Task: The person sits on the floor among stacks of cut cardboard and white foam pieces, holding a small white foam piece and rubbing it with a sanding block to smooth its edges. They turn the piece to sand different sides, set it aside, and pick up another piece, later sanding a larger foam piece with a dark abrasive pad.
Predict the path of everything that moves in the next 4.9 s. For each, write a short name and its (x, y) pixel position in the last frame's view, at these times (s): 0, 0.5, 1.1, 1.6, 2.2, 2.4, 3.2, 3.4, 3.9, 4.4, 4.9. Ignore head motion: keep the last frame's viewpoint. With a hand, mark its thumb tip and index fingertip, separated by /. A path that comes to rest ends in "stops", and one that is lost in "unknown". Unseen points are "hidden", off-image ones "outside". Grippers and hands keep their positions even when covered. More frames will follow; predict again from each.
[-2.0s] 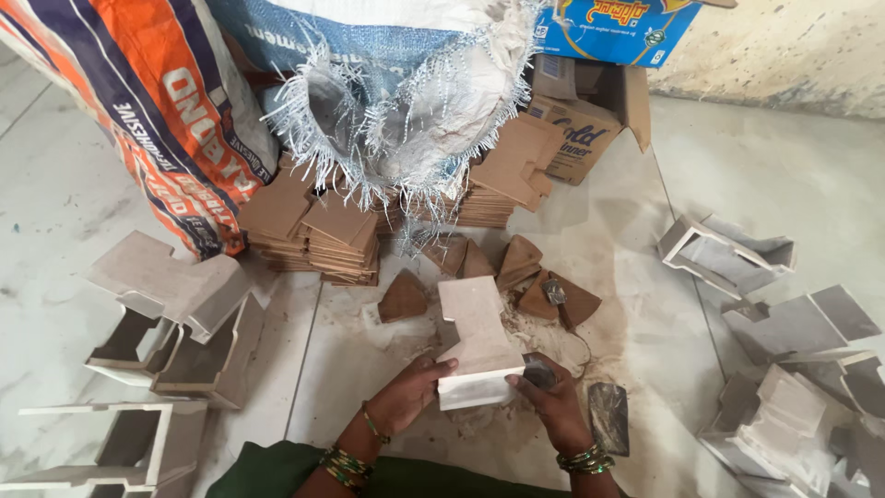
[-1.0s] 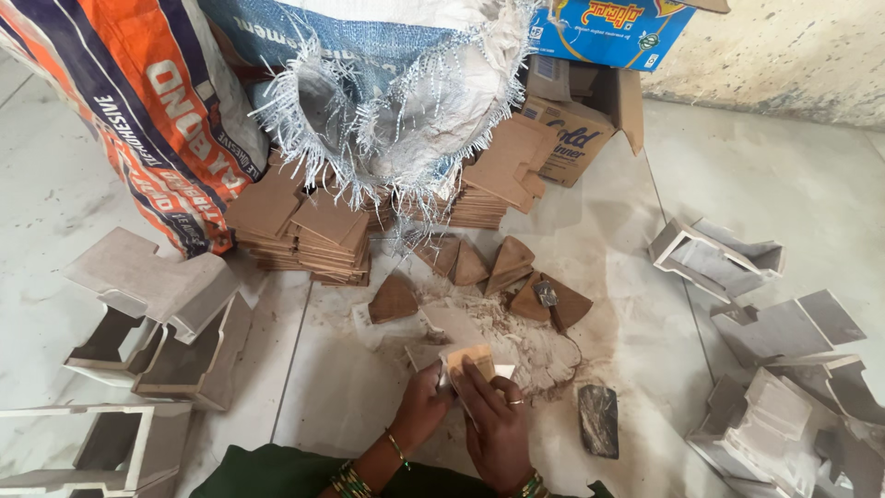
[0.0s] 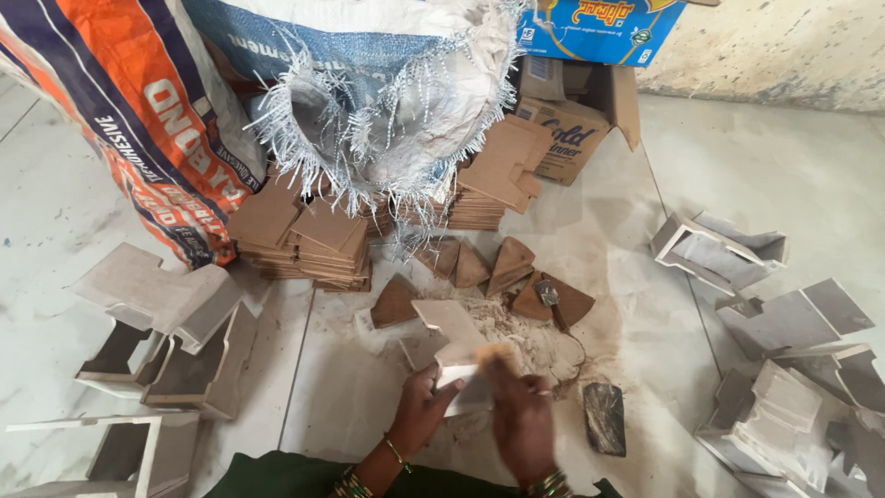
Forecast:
white notched foam holder: (451, 354) (447, 351) (463, 339) (458, 339) (455, 334) (468, 345) (476, 350) (465, 347) (495, 353) (492, 353) (466, 334)
tan and black sandpaper piece: (495, 358) (500, 359) (468, 366) (500, 358) (471, 367) (503, 353) (516, 363) (498, 375) (501, 372) (504, 370) (506, 367)
left hand: (460, 383)/(459, 375) (464, 389)/(455, 376) (465, 398)/(456, 392) (456, 386)/(448, 373) (454, 387)/(451, 369) (466, 405)/(458, 391) (458, 410)/(463, 390) (452, 406)/(468, 398) (475, 408)/(484, 385) (489, 400)/(430, 341) (441, 358)/(423, 328)
right hand: (501, 397)/(487, 364) (510, 395)/(503, 360) (488, 408)/(467, 374) (503, 388)/(495, 362) (485, 409)/(471, 375) (500, 383)/(496, 359) (521, 364)/(518, 344) (504, 371)/(491, 365) (506, 380)/(500, 380) (502, 380)/(494, 378) (516, 376)/(515, 358)

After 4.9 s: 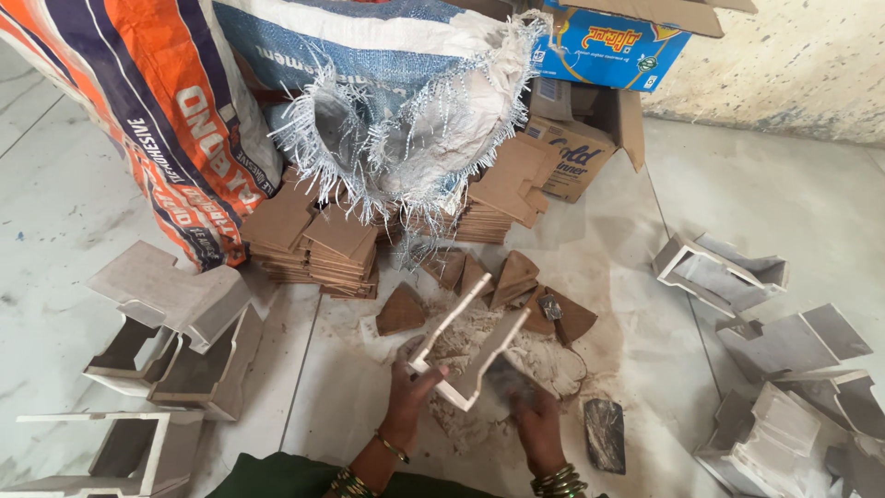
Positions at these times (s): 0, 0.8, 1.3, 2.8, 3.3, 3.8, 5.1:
white notched foam holder: (467, 346) (464, 353) (459, 351) (452, 362) (449, 369) (450, 360) (463, 398)
tan and black sandpaper piece: (506, 380) (469, 372) (515, 368) (500, 360) (511, 358) (528, 359) (518, 354)
left hand: (442, 368)/(425, 338) (440, 368)/(427, 339) (433, 361)/(424, 333) (432, 372)/(422, 337) (427, 373)/(417, 340) (423, 366)/(421, 338) (450, 406)/(444, 364)
right hand: (515, 389)/(515, 372) (486, 416)/(468, 381) (532, 410)/(512, 373) (530, 410)/(496, 370) (528, 404)/(499, 368) (533, 406)/(513, 364) (533, 396)/(507, 357)

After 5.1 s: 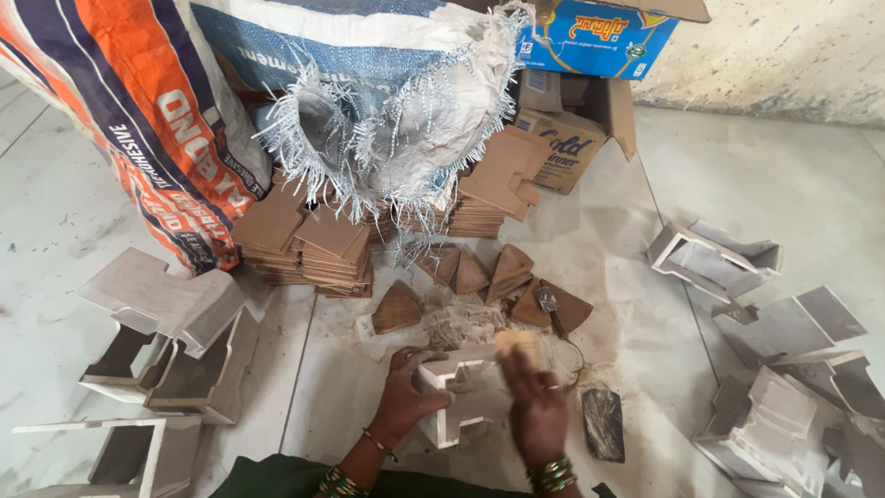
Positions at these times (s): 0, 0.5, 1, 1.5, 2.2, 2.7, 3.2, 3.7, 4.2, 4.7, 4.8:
tan and black sandpaper piece: (516, 347) (535, 346) (524, 350) (503, 356) (483, 361) (479, 362) (473, 368) (467, 369) (477, 367) stops
left hand: (450, 401)/(443, 359) (452, 398)/(440, 355) (452, 398)/(442, 356) (454, 400)/(442, 357) (460, 404)/(450, 358) (460, 410)/(456, 360) (461, 403)/(449, 359) (461, 400)/(449, 357) (469, 413)/(447, 356) stops
right hand: (532, 388)/(505, 350) (535, 392)/(520, 346) (533, 394)/(506, 351) (518, 401)/(497, 360) (496, 404)/(483, 368) (494, 411)/(482, 378) (491, 412)/(470, 379) (483, 415)/(467, 376) (494, 413)/(469, 373) (498, 416)/(476, 376) (498, 419)/(475, 376)

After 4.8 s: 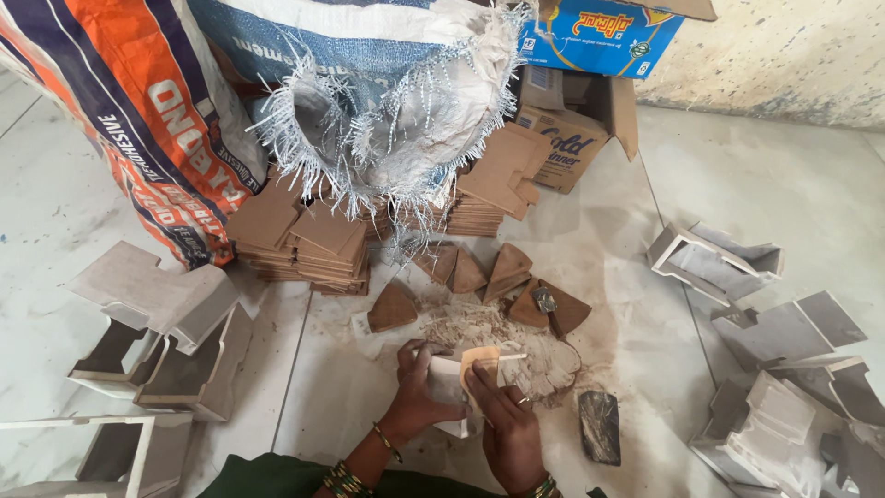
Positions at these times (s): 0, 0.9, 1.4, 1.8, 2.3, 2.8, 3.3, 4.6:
white notched foam holder: (452, 387) (450, 368) (443, 370) (452, 338) (434, 316) (434, 319) (423, 325) (373, 382)
tan and black sandpaper piece: (480, 368) (499, 361) (480, 364) (492, 363) (499, 361) (495, 365) (496, 379) (499, 388)
left hand: (469, 414)/(444, 350) (465, 395)/(429, 342) (411, 368)/(405, 340) (426, 389)/(444, 357) (422, 370)/(430, 355) (432, 360)/(434, 345) (414, 355)/(407, 332) (338, 342)/(342, 332)
right hand: (493, 420)/(471, 377) (504, 405)/(489, 365) (484, 404)/(481, 376) (499, 410)/(488, 374) (502, 412)/(491, 366) (501, 417)/(494, 379) (501, 396)/(497, 369) (491, 396)/(496, 374)

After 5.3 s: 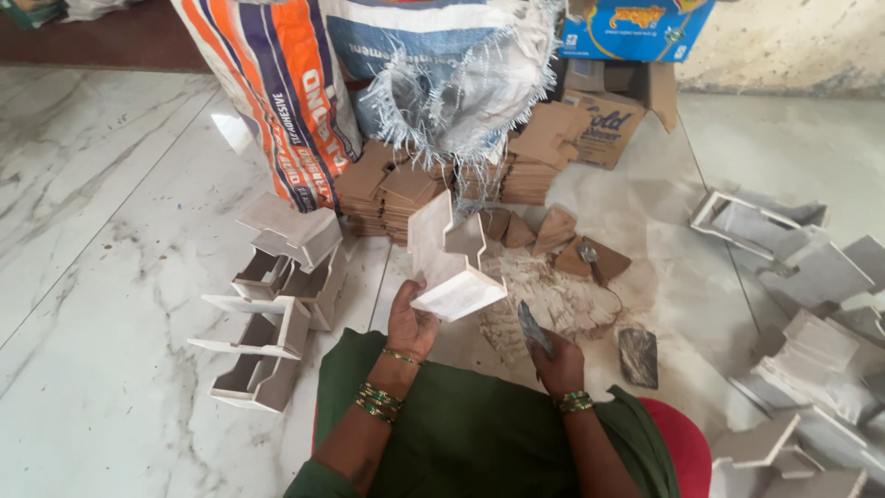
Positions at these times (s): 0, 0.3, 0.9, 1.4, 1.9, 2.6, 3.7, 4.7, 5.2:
white notched foam holder: (452, 260) (436, 268) (380, 288) (362, 274) (351, 279) stops
white notched foam holder: hidden hidden hidden hidden hidden hidden (777, 437) (506, 325) (494, 314)
tan and black sandpaper piece: (534, 329) (535, 336) (536, 347) (526, 352) (529, 351) (560, 345) (665, 395) (539, 347) (561, 335)
left hand: (417, 277)/(419, 275) (406, 282)/(408, 281) (403, 296)/(386, 297) (383, 308)/(379, 288) (445, 342)/(418, 308) (502, 379)/(494, 347) (511, 367)/(505, 340) (458, 301)/(469, 304) (488, 321)/(491, 314)
right hand: (529, 339)/(534, 327) (532, 346)/(537, 334) (534, 357)/(536, 346) (526, 361)/(530, 348) (532, 360)/(537, 353) (559, 353)/(571, 344) (702, 391)/(704, 390) (544, 358)/(542, 348) (561, 349)/(568, 347)

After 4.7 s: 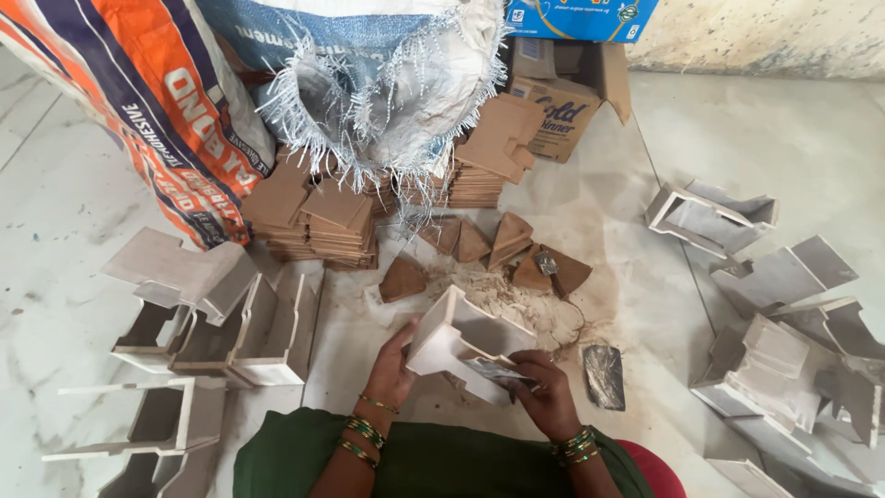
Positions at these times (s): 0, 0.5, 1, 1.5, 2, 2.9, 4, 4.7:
white notched foam holder: (465, 346) (450, 333) (467, 345) (468, 340) (465, 342) (461, 342) (478, 342) (480, 340)
tan and black sandpaper piece: (501, 371) (522, 353) (485, 349) (464, 364) (472, 359) (504, 338) (474, 348) (478, 318)
left hand: (410, 323)/(423, 322) (445, 343)/(447, 333) (476, 393)/(467, 349) (473, 382)/(470, 368) (468, 380)/(470, 371) (464, 382)/(463, 372) (464, 377)/(462, 336) (477, 381)/(464, 331)
right hand: (507, 382)/(504, 371) (524, 368)/(531, 365) (505, 395)/(481, 358) (484, 405)/(457, 378) (494, 397)/(471, 368) (506, 378)/(494, 345) (482, 391)/(463, 361) (479, 366)/(465, 326)

